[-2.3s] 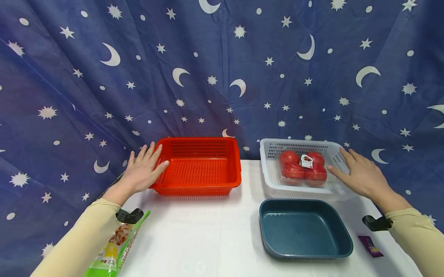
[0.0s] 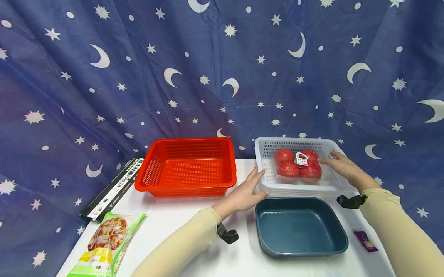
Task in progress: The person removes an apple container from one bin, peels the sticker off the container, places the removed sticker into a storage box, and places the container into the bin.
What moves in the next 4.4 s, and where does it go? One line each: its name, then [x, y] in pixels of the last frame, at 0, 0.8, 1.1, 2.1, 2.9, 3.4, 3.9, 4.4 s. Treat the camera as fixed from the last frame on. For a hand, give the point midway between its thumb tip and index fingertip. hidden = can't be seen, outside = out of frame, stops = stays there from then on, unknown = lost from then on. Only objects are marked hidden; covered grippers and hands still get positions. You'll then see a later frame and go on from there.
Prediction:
white fruit label sticker: [301, 159] [301, 159] [301, 159] [301, 159] [297, 157] [293, 156] [293, 155] [295, 152]
right hand: [325, 155] [324, 154] [323, 156] [321, 161] [322, 159] [317, 155] [315, 153] [316, 151]

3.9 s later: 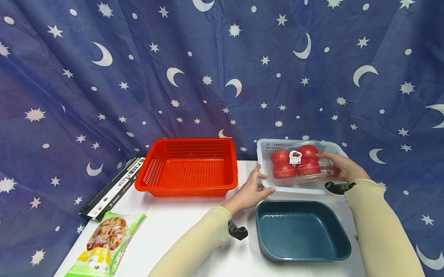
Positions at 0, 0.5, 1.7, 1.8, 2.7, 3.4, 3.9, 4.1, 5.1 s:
clear plastic container of red apples: [296, 163] [298, 160] [307, 151] [307, 151] [306, 150] [288, 161] [278, 170] [275, 174] [256, 192]
white fruit label sticker: [296, 158] [298, 154] [307, 144] [308, 143] [308, 144] [291, 154] [281, 163] [278, 167] [259, 184]
left hand: [269, 184] [269, 184] [269, 180] [268, 178] [266, 175] [251, 164] [245, 166] [242, 170] [221, 186]
right hand: [318, 156] [320, 154] [333, 146] [334, 146] [332, 145] [318, 153] [309, 159] [307, 162] [287, 180]

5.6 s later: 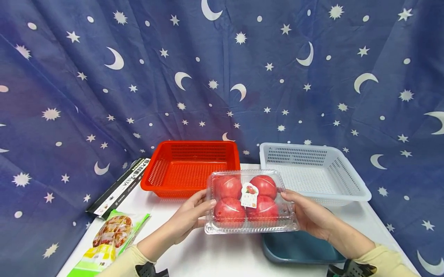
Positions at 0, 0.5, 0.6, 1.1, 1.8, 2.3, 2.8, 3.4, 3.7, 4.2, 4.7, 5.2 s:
clear plastic container of red apples: [247, 202] [231, 216] [227, 219] [215, 233] [204, 235] stops
white fruit label sticker: [250, 195] [233, 208] [230, 211] [218, 225] [206, 228] stops
left hand: [214, 196] [197, 208] [194, 210] [182, 222] [173, 223] [171, 227] [169, 222] [173, 234] [175, 239] stops
right hand: [279, 192] [264, 204] [261, 208] [250, 224] [234, 234] [230, 233] [232, 233] [240, 215] [234, 205] [215, 210] [204, 219] [203, 221]

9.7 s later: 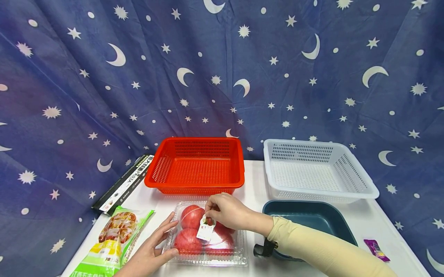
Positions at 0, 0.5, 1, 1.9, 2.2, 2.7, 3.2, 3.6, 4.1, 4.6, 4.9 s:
white fruit label sticker: [206, 227] [206, 227] [206, 226] [206, 226] [208, 215] [212, 211] [240, 200] [261, 200] [282, 209] [289, 226] [288, 229]
right hand: [207, 215] [206, 214] [207, 214] [207, 212] [211, 203] [215, 200] [242, 188] [264, 189] [282, 198] [288, 215] [288, 219]

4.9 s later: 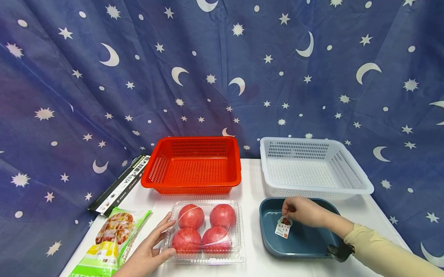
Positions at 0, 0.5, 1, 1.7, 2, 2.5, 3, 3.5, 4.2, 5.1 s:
right hand: [285, 216] [283, 219] [282, 213] [264, 200] [251, 205] [237, 216] [235, 219] [236, 224] [232, 225] [227, 223]

